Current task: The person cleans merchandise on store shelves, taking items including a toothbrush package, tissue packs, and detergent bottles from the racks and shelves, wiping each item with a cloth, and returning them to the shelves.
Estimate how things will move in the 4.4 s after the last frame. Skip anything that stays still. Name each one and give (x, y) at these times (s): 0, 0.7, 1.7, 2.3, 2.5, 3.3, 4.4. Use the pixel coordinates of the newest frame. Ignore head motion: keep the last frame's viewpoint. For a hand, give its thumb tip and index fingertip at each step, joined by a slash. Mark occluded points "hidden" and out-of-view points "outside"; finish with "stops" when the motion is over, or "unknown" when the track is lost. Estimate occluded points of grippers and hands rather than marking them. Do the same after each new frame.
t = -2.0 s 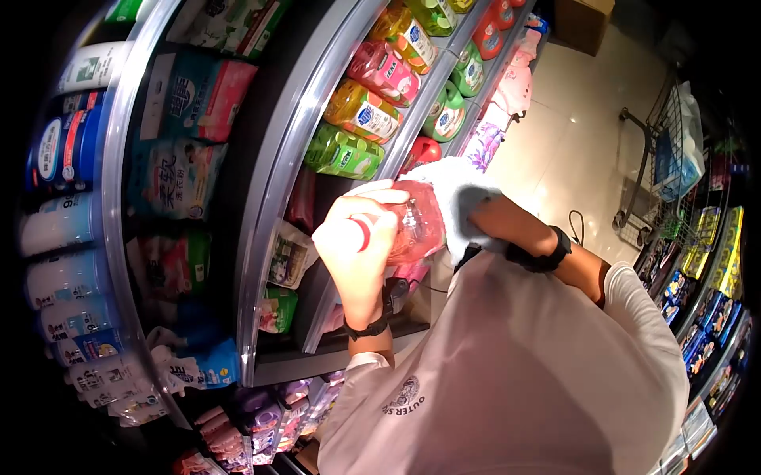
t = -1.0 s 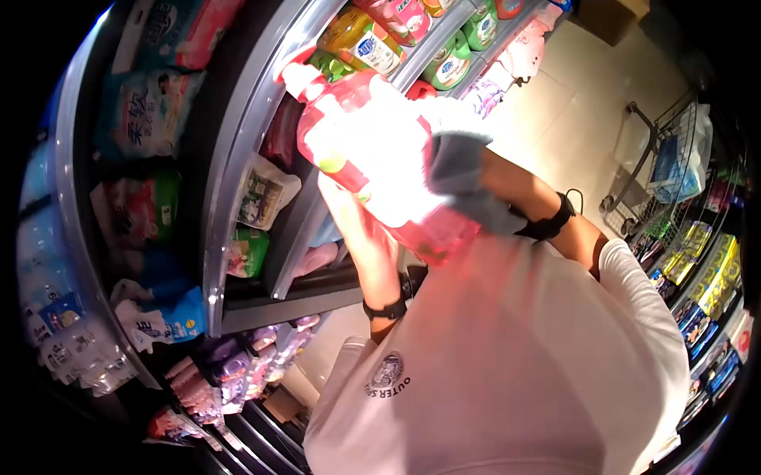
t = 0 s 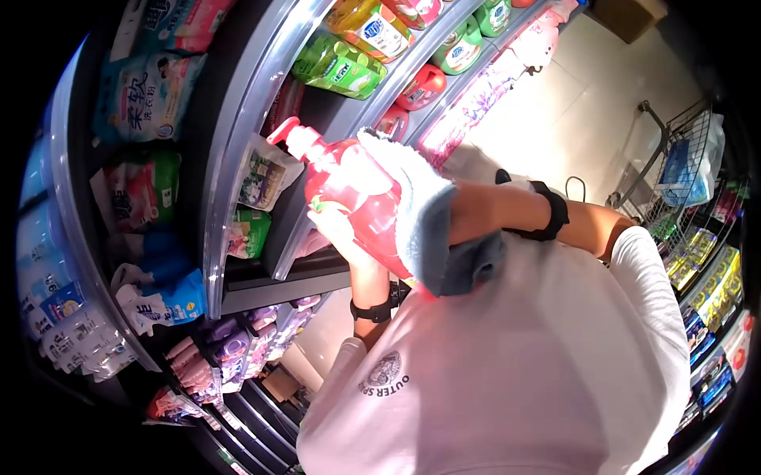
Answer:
pink dish soap pump bottle: (363, 202) (372, 212) (322, 139) (307, 120) (306, 119) stops
blue-gray cleaning cloth: (433, 220) (437, 216) (461, 176) (454, 185) (455, 164) (486, 102) outside
left hand: (300, 211)/(337, 160) (301, 145)/(328, 146) (280, 134)/(281, 137) (259, 106)/(251, 106) (257, 103)/(248, 105) (475, 116)/(471, 113) outside
right hand: (420, 240)/(400, 221) (437, 241)/(415, 243) (452, 159)/(439, 156) (448, 184)/(440, 177) (459, 150)/(445, 156) (479, 115)/(469, 101) outside

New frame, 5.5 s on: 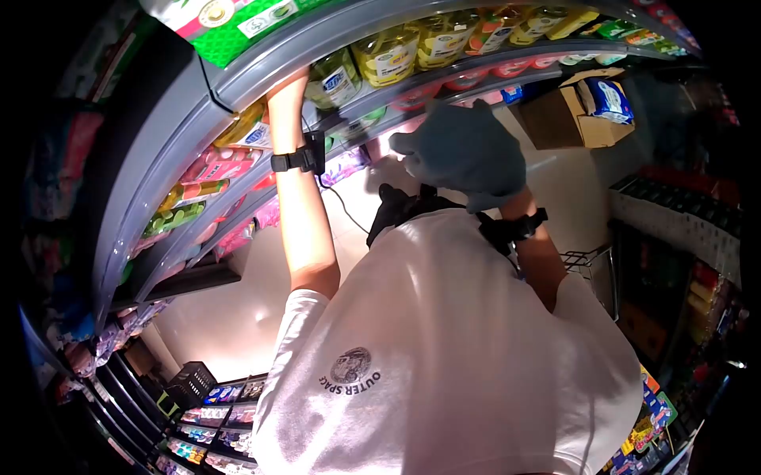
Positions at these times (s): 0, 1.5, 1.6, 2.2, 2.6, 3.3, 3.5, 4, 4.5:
blue-gray cleaning cloth: (466, 148) (425, 163) (415, 159) (334, 246) (395, 206) (397, 125) (437, 194) (263, 129) (336, 124)
lime green dish soap pump bottle: (332, 80) (369, 187) (365, 194) (367, 201) (320, 218) (304, 196) (345, 195) (349, 209) (323, 201)
left hand: (302, 45)/(294, 47) (386, 165)/(374, 166) (380, 177)/(367, 175) (235, 116)/(277, 115) (344, 273)/(282, 226) (329, 276)/(289, 200) (293, 248)/(314, 180) (303, 211)/(335, 161) (271, 199)/(305, 167)
right hand: (429, 150)/(422, 137) (377, 148)/(362, 139) (371, 152)/(354, 141) (328, 165)/(311, 141) (346, 192)/(329, 168) (373, 226)/(357, 127) (367, 240)/(347, 90) (292, 43)/(269, 45) (317, 150)/(291, 96)

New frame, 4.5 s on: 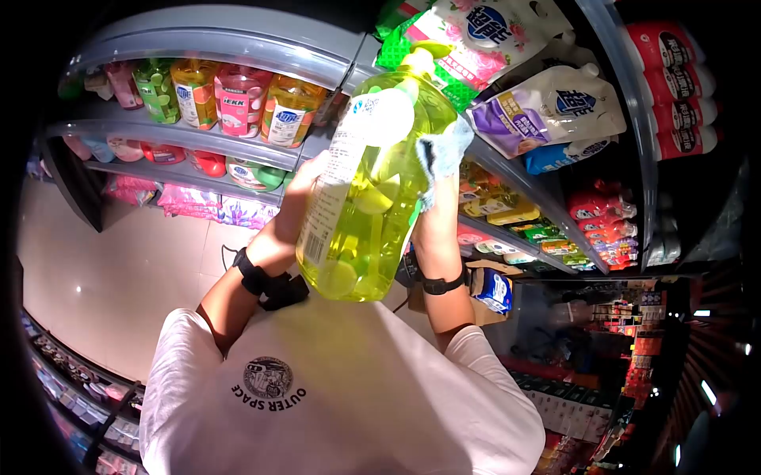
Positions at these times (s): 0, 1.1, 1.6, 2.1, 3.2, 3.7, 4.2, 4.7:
blue-gray cleaning cloth: (442, 154) (392, 213) (441, 207) (414, 202) (417, 237) (473, 253) (456, 263) (517, 259)
lime green dish soap pump bottle: (373, 184) (359, 173) (372, 211) (371, 275) (353, 261) (346, 245) (392, 225) (409, 235)
left hand: (327, 152)/(366, 159) (317, 155)/(356, 157) (313, 182)/(353, 192) (346, 202)/(375, 213) (345, 273)/(341, 226) (330, 252)/(331, 224) (394, 236)/(364, 196) (421, 254)/(392, 219)
right hand: (437, 153)/(425, 122) (332, 275)/(352, 195) (434, 191)/(412, 154) (471, 201)/(431, 176) (422, 214)/(409, 198) (477, 306)/(481, 253) (446, 287)/(460, 232) (509, 271)/(527, 229)

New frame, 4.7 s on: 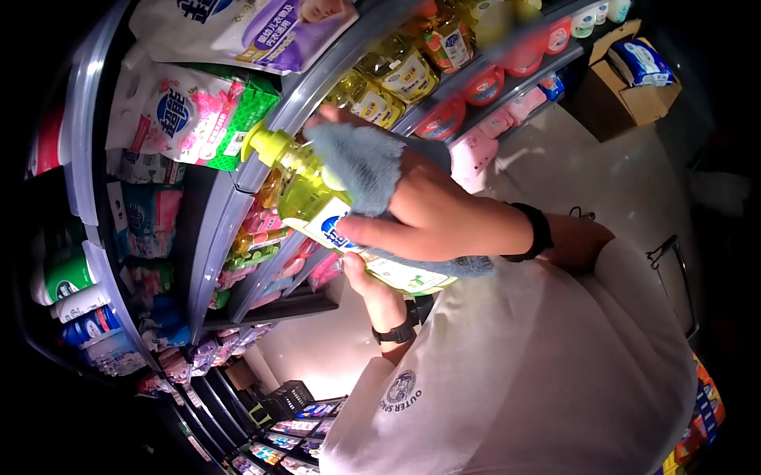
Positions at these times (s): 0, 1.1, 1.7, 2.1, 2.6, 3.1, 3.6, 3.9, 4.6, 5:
blue-gray cleaning cloth: (378, 178) (449, 234) (448, 217) (450, 163) (456, 174) (407, 211) (371, 189) (361, 191) (358, 152) (410, 194)
lime green dish soap pump bottle: (351, 226) (392, 220) (395, 209) (331, 163) (343, 152) (358, 163) (345, 152) (328, 148) stops
left hand: (341, 255)/(348, 213) (362, 213)/(350, 195) (384, 187)/(381, 184) (327, 151)/(317, 151) (327, 133)/(315, 137) (360, 148)/(347, 147) (349, 165)/(339, 154) (327, 153)/(315, 144) (374, 198)/(362, 188) (396, 198)/(400, 204)
right hand: (350, 236)/(327, 150) (397, 182)/(378, 197) (404, 159)/(392, 171) (450, 126)/(434, 134) (454, 138)/(443, 149) (396, 163)/(384, 177) (359, 148)/(337, 150) (355, 152)/(336, 160) (346, 155)/(342, 165) (388, 157)/(390, 173)

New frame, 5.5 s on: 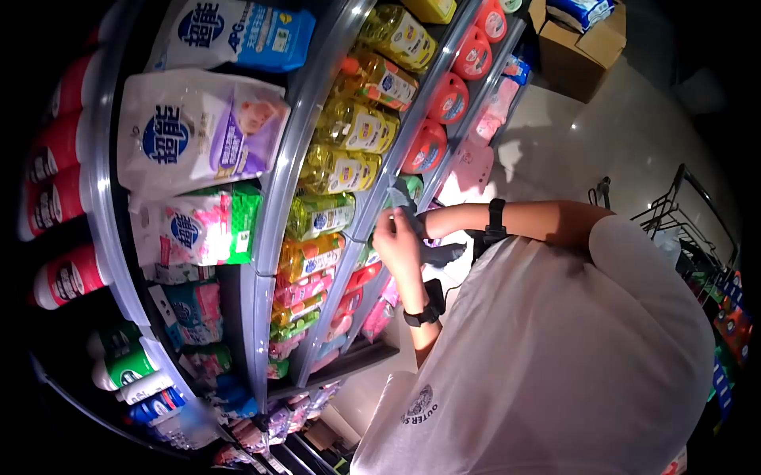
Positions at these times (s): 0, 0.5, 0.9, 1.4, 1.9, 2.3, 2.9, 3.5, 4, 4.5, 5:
blue-gray cleaning cloth: (407, 216) (448, 140) (453, 57) (447, 17) (483, 8) (499, 15) (557, 92) (513, 14) (514, 19) (504, 16) (438, 25)
orange grapefruit dish soap pump bottle: (382, 81) (382, 81) (382, 81) (389, 81) (390, 87) (412, 85) (504, 78) (472, 74) (499, 70) (466, 50) (509, 73)
left hand: (397, 211)/(399, 212) (458, 147)/(456, 137) (369, 73)/(346, 73) (354, 55)/(338, 58) (368, 65)/(363, 73) (366, 66)/(366, 72) (378, 115)/(407, 96) (414, 148)/(423, 138) (389, 97)/(408, 81) (500, 67)/(467, 85) (525, 69)/(475, 66)
right hand: (412, 237)/(418, 241) (443, 134)/(431, 138) (444, 46)/(433, 49) (446, 9)/(436, 14) outside/(470, 5) (487, 5)/(475, 14) (526, 34)/(489, 29) (525, 41)/(484, 27) (522, 61)/(497, 63) (496, 62)/(451, 55) (404, 21)/(360, 41)

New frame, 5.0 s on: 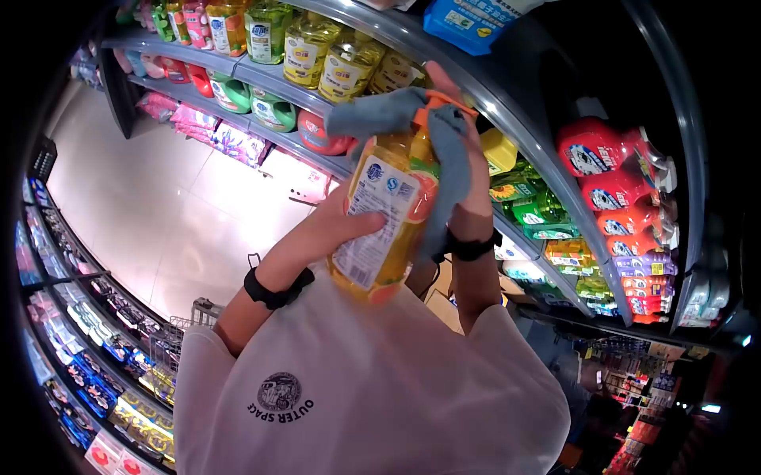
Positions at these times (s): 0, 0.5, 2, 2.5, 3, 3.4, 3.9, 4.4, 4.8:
blue-gray cleaning cloth: (430, 148) (428, 162) (357, 183) (405, 189) (438, 176) (443, 182) (442, 165) (423, 183) (409, 212)
orange grapefruit dish soap pump bottle: (385, 211) (381, 229) (359, 172) (353, 200) (404, 213) (413, 191) (406, 178) (400, 107) (377, 186)
left hand: (381, 220)/(388, 177) (368, 199)/(398, 205) (346, 176)/(348, 152) (326, 178)/(373, 188) (395, 232)/(397, 201) (353, 167)/(402, 180) (394, 201)/(381, 167) (351, 109)/(374, 103) (353, 99)/(351, 127)
right hand: (435, 118)/(427, 80) (448, 131)/(440, 93) (361, 201)/(402, 147) (436, 159)/(414, 137) (462, 147)/(445, 135) (477, 179)/(464, 152) (465, 167)/(458, 149) (458, 211)/(448, 159) (435, 185)/(404, 180)

